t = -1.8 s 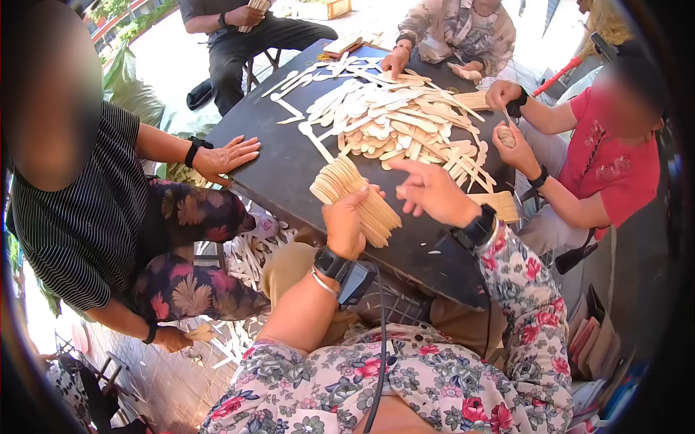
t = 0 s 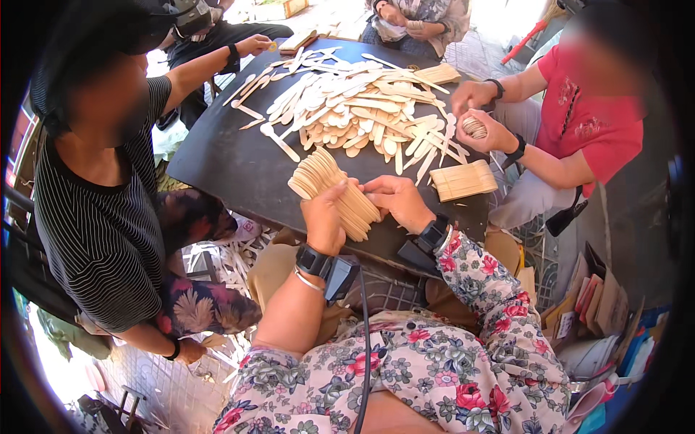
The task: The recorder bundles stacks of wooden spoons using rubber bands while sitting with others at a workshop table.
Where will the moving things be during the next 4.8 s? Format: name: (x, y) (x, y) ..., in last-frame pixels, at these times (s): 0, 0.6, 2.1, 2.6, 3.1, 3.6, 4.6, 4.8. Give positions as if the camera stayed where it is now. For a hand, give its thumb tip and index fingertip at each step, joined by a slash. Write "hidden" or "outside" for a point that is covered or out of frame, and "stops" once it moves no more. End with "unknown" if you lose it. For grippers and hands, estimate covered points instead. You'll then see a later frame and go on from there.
stack of wooden spoons: (336, 193) (305, 192) (347, 192) (357, 190) (363, 194) (357, 187) (332, 225) (325, 231)
left hand: (342, 183)/(343, 175) (309, 180)/(310, 173) (354, 180)/(357, 174) (365, 178)/(370, 173) (372, 184)/(376, 177) (367, 178)/(370, 172) (343, 220)/(342, 217) (344, 237)/(343, 231)
right hand: (370, 199)/(364, 193) (398, 166)/(393, 167) (413, 159)/(410, 159) (436, 160)/(433, 159) (406, 185)/(400, 169) (431, 185)/(426, 176) (388, 170)/(392, 173) (365, 208)/(368, 215)

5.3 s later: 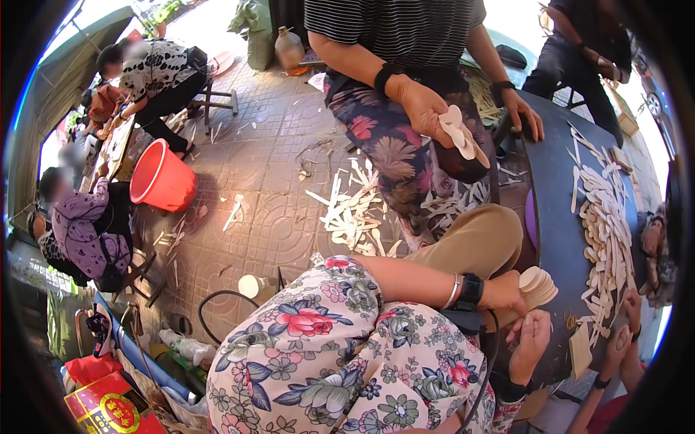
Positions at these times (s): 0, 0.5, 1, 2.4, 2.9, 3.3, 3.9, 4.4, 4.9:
stack of wooden spoons: (527, 293) (513, 313) (510, 309) (513, 307) (532, 312) (526, 324) (525, 334) (530, 333) (535, 329)
single yellow rubber band: hidden hidden hidden hidden (549, 354) (537, 343) (537, 351) (540, 348) (532, 338)
left hand: (525, 315)/(530, 307) (508, 332)/(519, 321) (510, 322)/(518, 315) (512, 320)/(518, 314) (530, 320)/(543, 313) (523, 323)/(543, 317) (517, 332)/(547, 334) (523, 328)/(538, 329) (529, 329)/(541, 320)
right hand: (532, 316)/(527, 321) (517, 336)/(514, 336) (516, 335)/(513, 335) (497, 338)/(491, 326) (525, 352)/(566, 333) (511, 351)/(549, 328) (516, 363)/(531, 337) (515, 364)/(535, 342) (519, 343)/(502, 347)

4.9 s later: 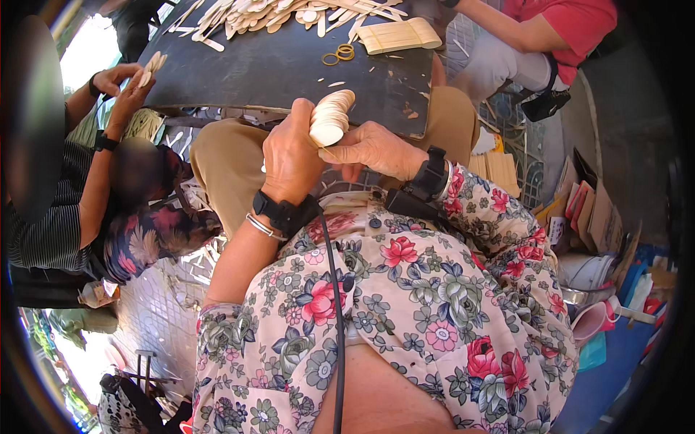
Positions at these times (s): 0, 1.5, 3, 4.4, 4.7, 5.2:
stack of wooden spoons: (324, 126) (311, 119) (321, 127) (305, 98) (311, 88) (318, 84)
single yellow rubber band: (321, 141) (323, 106) (324, 124) (300, 90) (305, 82) (291, 78)
left hand: (326, 132)/(313, 116) (307, 122)/(306, 110) (315, 134)/(312, 122) (279, 79)/(289, 63) (279, 63)/(289, 51) (271, 43)/(287, 51)
right hand: (325, 159)/(341, 172) (334, 99)/(323, 92) (336, 127)/(332, 116) (330, 137)/(317, 121) (337, 128)/(323, 112) (351, 95)/(347, 90)

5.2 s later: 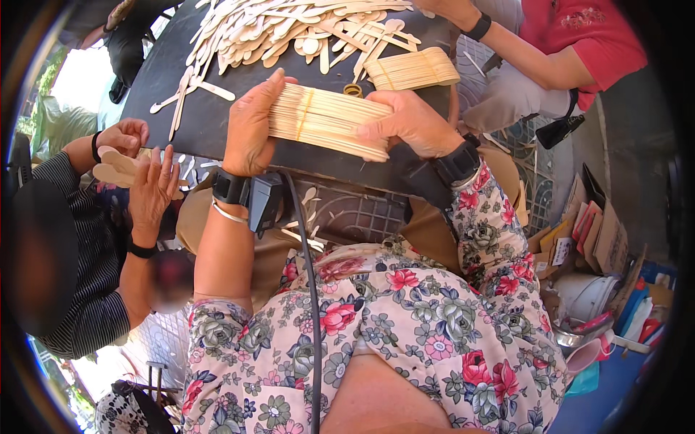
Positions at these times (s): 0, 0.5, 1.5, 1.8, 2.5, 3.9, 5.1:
stack of wooden spoons: (329, 120) (347, 99) (327, 98) (313, 98) (306, 116) (303, 120) (293, 120)
single yellow rubber band: (304, 114) (329, 120) (327, 128) (306, 121) (308, 141) hidden hidden
left hand: (284, 79)/(299, 86) (304, 116)/(318, 108) (314, 128)/(316, 108) (306, 131)/(308, 112) (304, 148)/(303, 129) (324, 133)/(330, 105) (298, 127)/(295, 99)
right hand: (359, 133)/(356, 125) (391, 70)/(380, 81) (332, 136)/(334, 116) (329, 130)/(329, 106) (325, 144)/(322, 119) (313, 154)/(313, 132) (310, 154)/(307, 131)

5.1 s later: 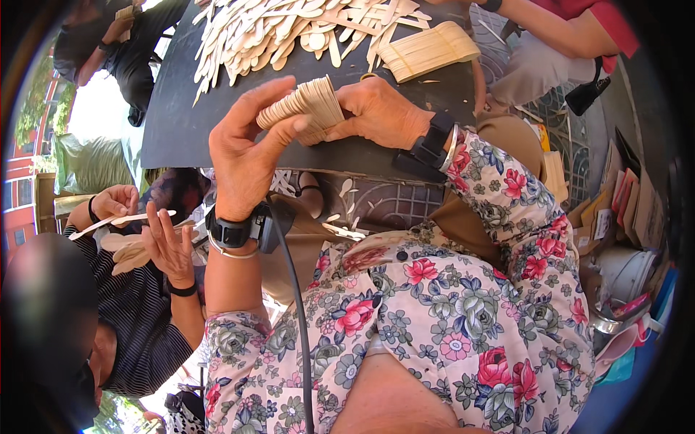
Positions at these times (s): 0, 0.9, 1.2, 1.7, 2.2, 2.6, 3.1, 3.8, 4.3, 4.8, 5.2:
stack of wooden spoons: (304, 109) (313, 135) (317, 135) (312, 135) (318, 129) (318, 115) (313, 98) (332, 106) (333, 102) (330, 114) (332, 114)
single yellow rubber band: hidden (317, 134) (319, 134) (315, 133) (325, 128) (320, 123) (319, 125) (339, 132) (340, 131) (341, 138) (339, 139)
left hand: (306, 116)/(299, 88) (308, 130)/(299, 98) (313, 130)/(301, 102) (317, 161)/(294, 106) (319, 154)/(288, 106) (315, 143)/(301, 139) (311, 141)/(302, 123) (327, 141)/(322, 124) (327, 145)/(324, 132) (333, 145)/(328, 128) (339, 147)/(333, 128)
right hand: (329, 140)/(324, 117) (343, 138)/(334, 115) (350, 139)/(336, 115) (376, 104)/(377, 97) (350, 150)/(349, 108) (339, 131)/(351, 124) (340, 124)/(343, 125) (356, 135)/(345, 111) (359, 136)/(350, 116) (350, 135)/(349, 117) (356, 139)/(353, 119)

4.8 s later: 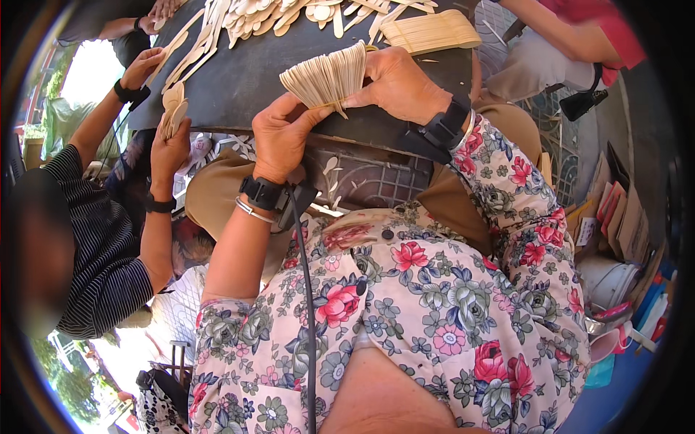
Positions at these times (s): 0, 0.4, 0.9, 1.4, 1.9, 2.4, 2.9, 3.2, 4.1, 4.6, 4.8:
stack of wooden spoons: (327, 79) (329, 79) (322, 79) (320, 78) (322, 80) (323, 94) (333, 115) (338, 114) (349, 88) (350, 82) (351, 80)
single yellow rubber band: (336, 105) (333, 106) hidden hidden hidden hidden (340, 118) (347, 117) (361, 85) (367, 79) (367, 78)
left hand: (326, 111)/(323, 93) (332, 114)/(328, 94) (331, 96)/(328, 73) (341, 87)/(336, 68) (342, 81)/(336, 57) (345, 67)/(348, 47) (303, 86)/(304, 74) (305, 89)/(305, 74) (342, 90)/(313, 61) (252, 141)/(252, 119) (225, 106)/(223, 95)
right hand: (345, 103)/(346, 85) (352, 107)/(350, 88) (342, 110)/(346, 86) (347, 107)/(345, 86) (346, 109)/(349, 90) (341, 115)/(345, 95) (343, 94)/(350, 83) (355, 112)/(362, 95) (387, 110)/(392, 62) (393, 99)/(401, 58) (391, 99)/(398, 62)

